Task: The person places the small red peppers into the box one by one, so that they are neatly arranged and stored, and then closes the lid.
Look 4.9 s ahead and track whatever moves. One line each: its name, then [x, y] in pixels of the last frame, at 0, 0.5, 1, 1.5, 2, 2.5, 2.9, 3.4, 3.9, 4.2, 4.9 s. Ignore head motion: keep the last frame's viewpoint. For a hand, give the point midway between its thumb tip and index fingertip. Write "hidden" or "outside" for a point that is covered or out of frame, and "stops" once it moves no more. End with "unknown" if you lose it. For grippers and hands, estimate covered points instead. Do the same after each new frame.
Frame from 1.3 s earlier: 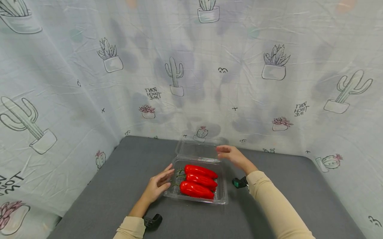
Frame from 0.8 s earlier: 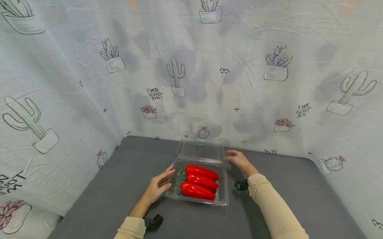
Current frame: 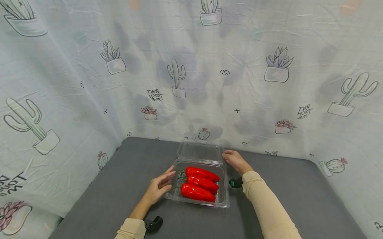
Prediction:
clear plastic box lid: [201, 151] [201, 149] [203, 143] [202, 141] [204, 142] [202, 149] [199, 162] [199, 176] [199, 179] stops
right hand: [222, 154] [223, 152] [225, 149] [227, 149] [228, 155] [229, 164] [230, 175] [229, 183] [227, 188] [225, 190] [223, 190]

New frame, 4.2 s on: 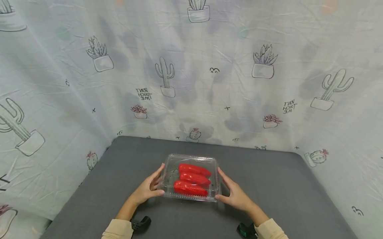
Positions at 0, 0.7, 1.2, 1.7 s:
left hand: [161, 179] [163, 181] [157, 181] [159, 196]
right hand: [215, 184] [213, 184] [217, 184] [216, 193]

